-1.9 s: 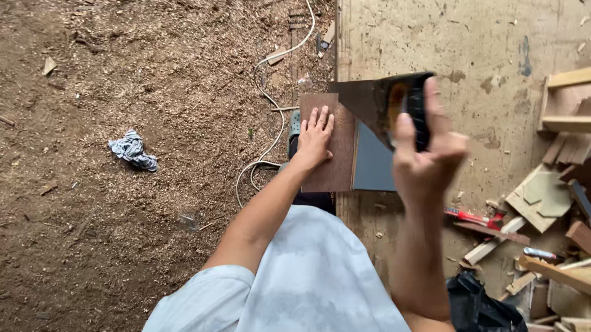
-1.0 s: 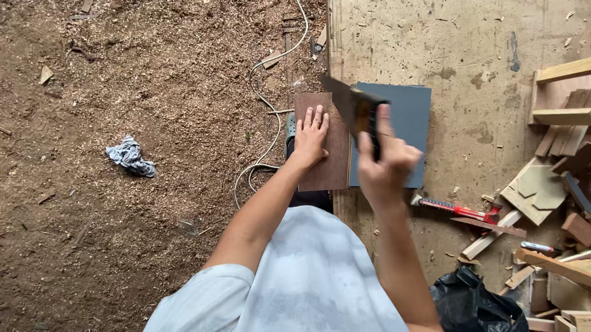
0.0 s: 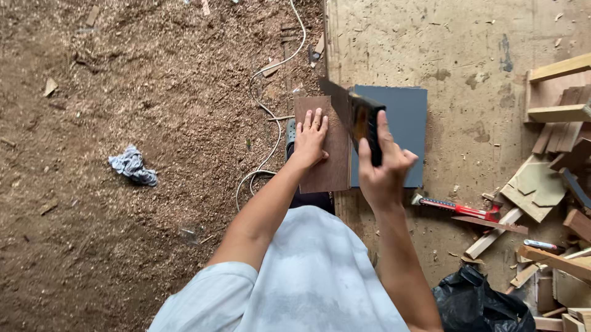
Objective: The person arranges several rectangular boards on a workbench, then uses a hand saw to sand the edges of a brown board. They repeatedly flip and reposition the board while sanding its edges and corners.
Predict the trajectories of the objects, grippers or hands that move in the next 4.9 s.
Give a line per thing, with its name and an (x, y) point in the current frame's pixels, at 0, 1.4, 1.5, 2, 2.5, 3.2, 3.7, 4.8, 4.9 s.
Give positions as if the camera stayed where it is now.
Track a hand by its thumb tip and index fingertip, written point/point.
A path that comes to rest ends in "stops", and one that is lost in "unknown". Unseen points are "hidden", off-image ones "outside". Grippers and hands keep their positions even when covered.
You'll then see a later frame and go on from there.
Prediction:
hand saw with black handle: (351, 113) (346, 155) (344, 157) (339, 142) (336, 117) (339, 142) (340, 121) (339, 125) (341, 118)
right hand: (364, 143)/(383, 113) (356, 222)/(373, 198) (356, 229)/(370, 204) (343, 214)/(352, 194) (339, 181)/(341, 177) (341, 216)/(341, 207) (342, 185)/(343, 188) (342, 189)/(345, 176) (342, 174)/(346, 171)

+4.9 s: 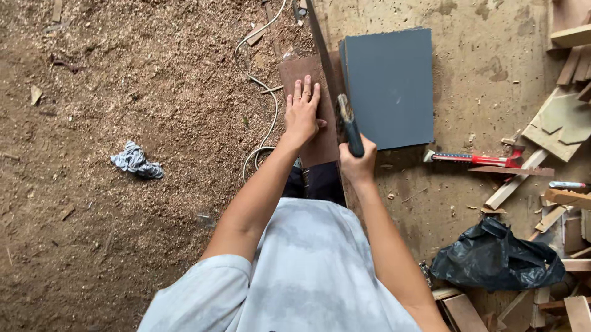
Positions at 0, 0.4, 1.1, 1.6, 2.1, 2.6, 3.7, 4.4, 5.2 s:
hand saw with black handle: (333, 81) (338, 127) (341, 125) (340, 140) (336, 109) (334, 81) (346, 127) (335, 126) (337, 108)
right hand: (343, 143)/(346, 140) (353, 206)/(356, 187) (352, 200)/(350, 198) (353, 217)/(355, 202) (347, 187)/(352, 168) (346, 150)/(346, 154) (363, 197)/(365, 168) (348, 202)/(354, 173) (351, 169)/(357, 143)

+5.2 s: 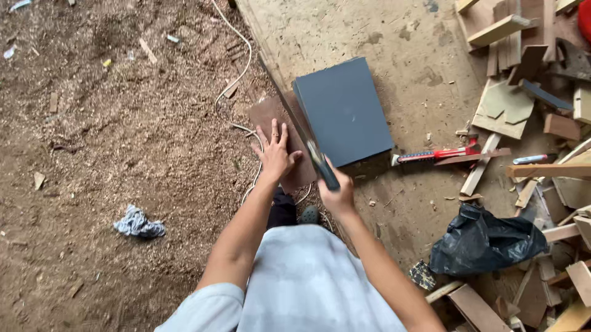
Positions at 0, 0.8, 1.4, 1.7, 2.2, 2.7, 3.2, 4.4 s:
hand saw with black handle: (300, 129) (295, 118) (295, 122) (309, 149) (306, 136) (304, 126) (272, 79) (419, 95)
brown rectangular board: (285, 141) (284, 139) (285, 138) (288, 137) (291, 136) (281, 134) (267, 109) (323, 42)
left hand: (302, 153)/(284, 121) (300, 151)/(284, 120) (299, 154)/(281, 122) (299, 151)/(267, 124) (297, 152)/(264, 125) (279, 141)/(275, 141) (270, 115)/(264, 118) (355, 112)/(347, 86)
right hand: (323, 180)/(324, 156) (318, 170)/(320, 146) (316, 176)/(319, 149) (333, 212)/(335, 184) (321, 194)/(329, 167) (324, 187)/(331, 161) (298, 133)/(302, 105) (369, 153)/(401, 125)

